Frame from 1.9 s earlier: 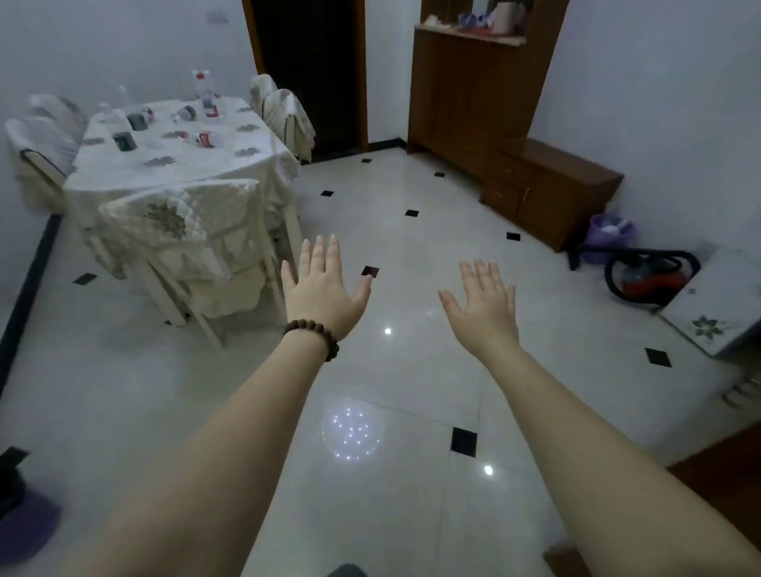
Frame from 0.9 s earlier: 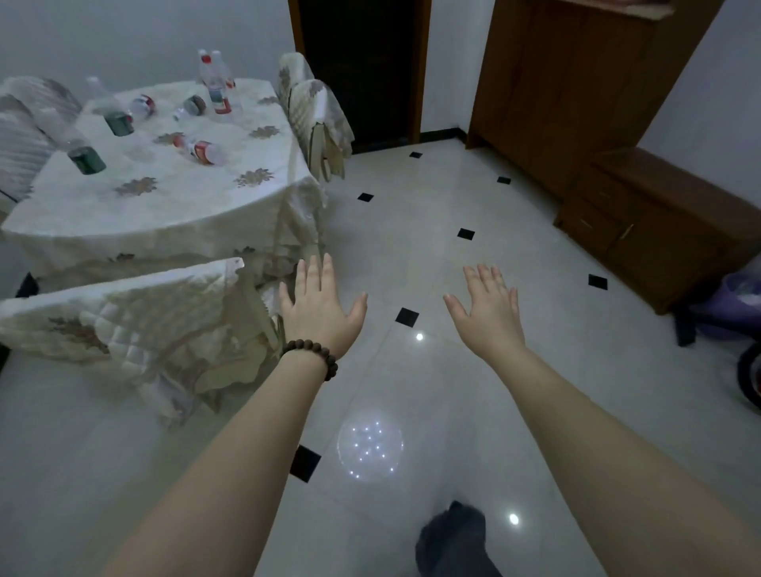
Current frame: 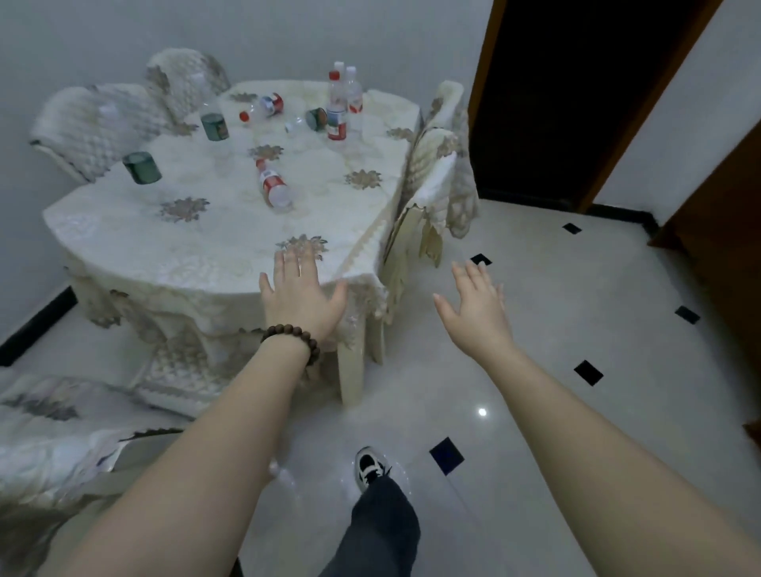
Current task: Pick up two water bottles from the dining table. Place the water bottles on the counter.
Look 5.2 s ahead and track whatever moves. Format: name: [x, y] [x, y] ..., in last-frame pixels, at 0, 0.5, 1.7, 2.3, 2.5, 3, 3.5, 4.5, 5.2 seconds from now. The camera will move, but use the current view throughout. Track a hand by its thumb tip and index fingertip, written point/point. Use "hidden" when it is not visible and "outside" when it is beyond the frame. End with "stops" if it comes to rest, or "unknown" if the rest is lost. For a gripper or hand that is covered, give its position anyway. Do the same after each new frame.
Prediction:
red-capped water bottle with red label: [274, 186] [274, 186] [274, 176] [291, 143] [299, 132] [304, 138] [311, 129] [310, 401] outside
white-capped water bottle with red-white label: [353, 105] [353, 105] [353, 105] [353, 105] [353, 105] [354, 106] [367, 104] [301, 254] outside
left hand: [340, 275]/[304, 240] [291, 176]/[256, 159] [298, 167]/[255, 160] [313, 140]/[292, 137] [321, 129]/[297, 124] [328, 132]/[305, 128] [336, 122]/[314, 120] [344, 340]/[334, 379] outside
right hand: [438, 292]/[456, 260] [361, 175]/[367, 155] [335, 147]/[327, 135] [355, 127]/[354, 114] [360, 110]/[371, 97] [351, 110]/[354, 100] [366, 109]/[368, 100] [325, 269]/[298, 253] outside

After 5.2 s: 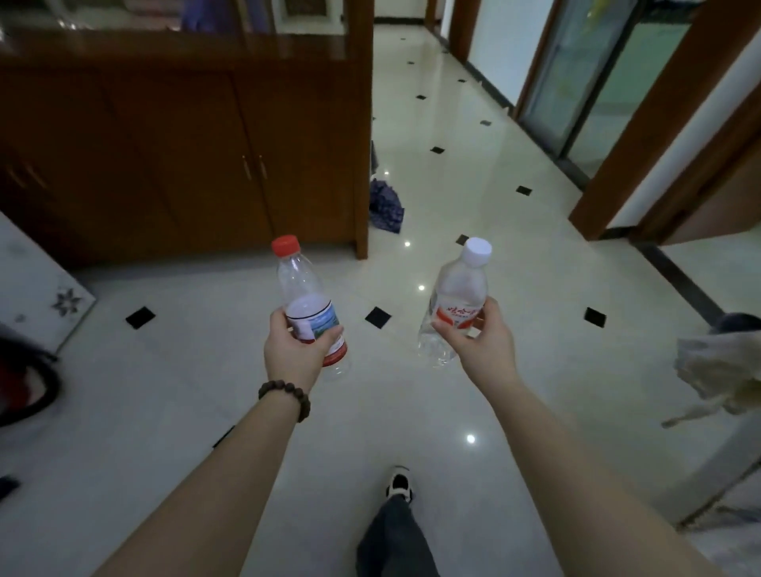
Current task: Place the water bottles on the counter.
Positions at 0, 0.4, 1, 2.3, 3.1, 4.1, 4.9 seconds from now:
red-capped water bottle with red label: [310, 308] [264, 199] [192, 135] outside outside outside hidden
white-capped water bottle with red-white label: [455, 302] [377, 185] [266, 112] outside outside outside hidden
left hand: [340, 327]/[302, 307] [289, 217]/[256, 211] [217, 157]/[187, 152] outside [10, 7]/outside outside [4, 155]/outside
right hand: [434, 321]/[459, 299] [365, 204]/[379, 187] [261, 131]/[270, 118] outside outside [19, 17]/[14, 12] outside

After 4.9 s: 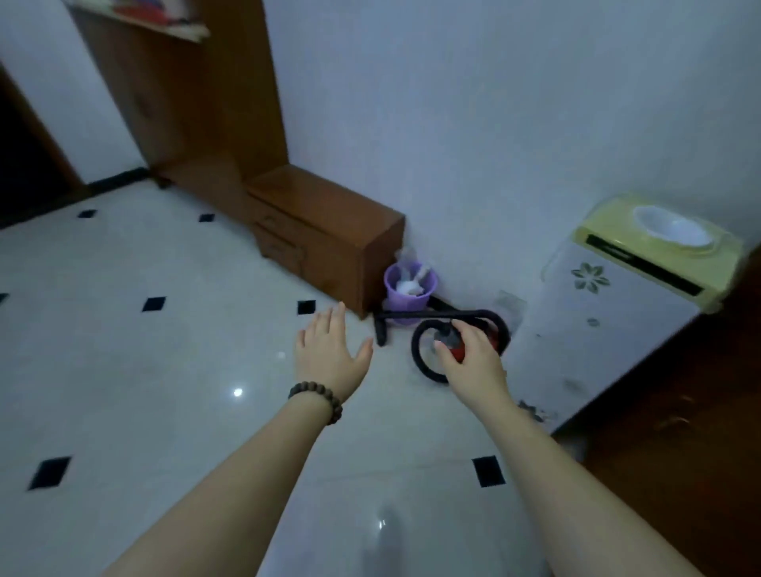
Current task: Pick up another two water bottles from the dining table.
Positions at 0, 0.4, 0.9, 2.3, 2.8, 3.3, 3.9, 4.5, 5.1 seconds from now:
left hand: [369, 336]/[339, 303] [69, 416]/[21, 395] outside outside outside outside outside outside outside
right hand: [438, 344]/[453, 323] [163, 380]/[184, 349] outside outside outside outside outside outside outside

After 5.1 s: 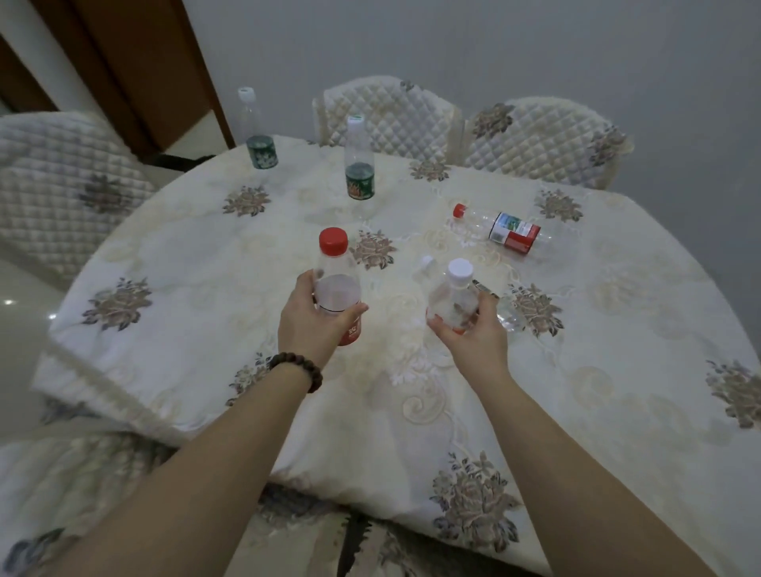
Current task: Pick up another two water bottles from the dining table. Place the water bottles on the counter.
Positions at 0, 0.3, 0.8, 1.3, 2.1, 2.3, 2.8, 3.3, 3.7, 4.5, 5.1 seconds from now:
red-capped water bottle with red label: [338, 289] [231, 302] outside outside hidden hidden hidden hidden hidden hidden hidden
white-capped water bottle with red-white label: [452, 312] [366, 302] outside outside outside outside hidden hidden hidden hidden hidden
left hand: [364, 302]/[324, 272] [261, 305]/[210, 284] outside unknown
right hand: [428, 317]/[460, 294] [345, 310]/[371, 282] outside outside outside outside unknown

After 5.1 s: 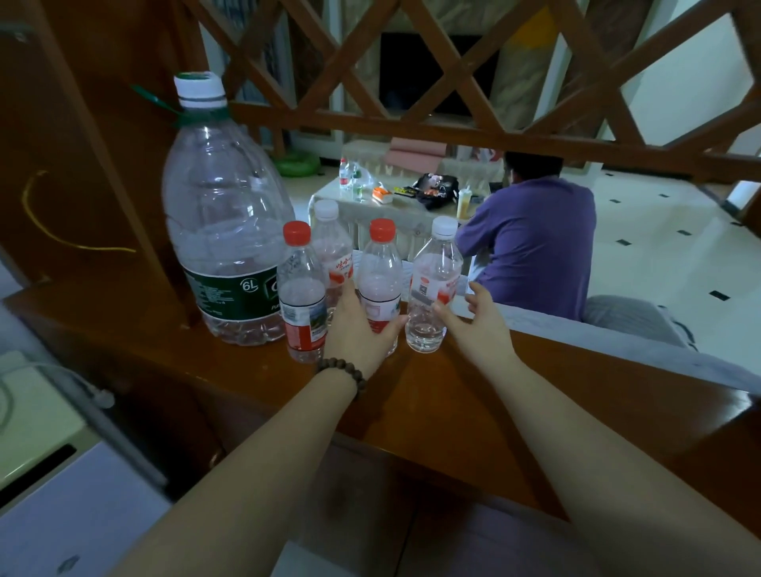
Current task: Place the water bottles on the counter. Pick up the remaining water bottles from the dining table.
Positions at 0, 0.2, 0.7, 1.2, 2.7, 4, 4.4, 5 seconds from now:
left hand: [408, 315]/[366, 277] [407, 335]/[359, 295] [438, 408]/[403, 343] outside unknown
right hand: [433, 302]/[469, 279] [449, 324]/[480, 297] [484, 410]/[520, 373] outside unknown

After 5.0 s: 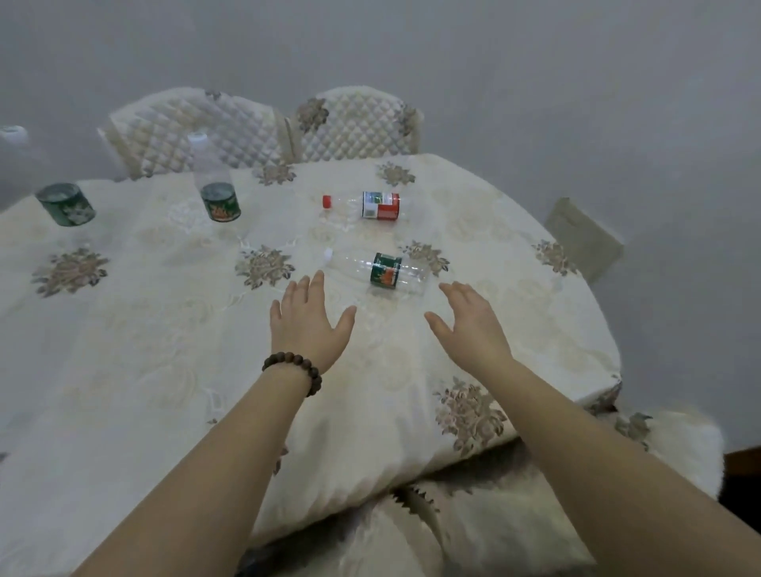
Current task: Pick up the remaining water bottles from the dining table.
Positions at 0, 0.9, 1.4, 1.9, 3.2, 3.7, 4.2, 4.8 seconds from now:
white-capped water bottle with green label: [379, 270] [388, 243] [449, 190] [453, 197] [425, 208] [339, 195] outside hidden
red-capped water bottle with red label: [370, 205] [370, 205] [370, 204] [367, 217] [359, 239] [251, 243] outside hidden
left hand: [348, 302]/[315, 269] [360, 272]/[323, 254] [406, 197]/[375, 182] [411, 203]/[397, 208] [390, 239]/[352, 220] [304, 235]/[242, 219] outside unknown
right hand: [429, 310]/[444, 281] [387, 258]/[396, 232] [446, 207]/[460, 184] [451, 214]/[463, 193] [423, 226]/[433, 206] [339, 224]/[346, 199] outside unknown

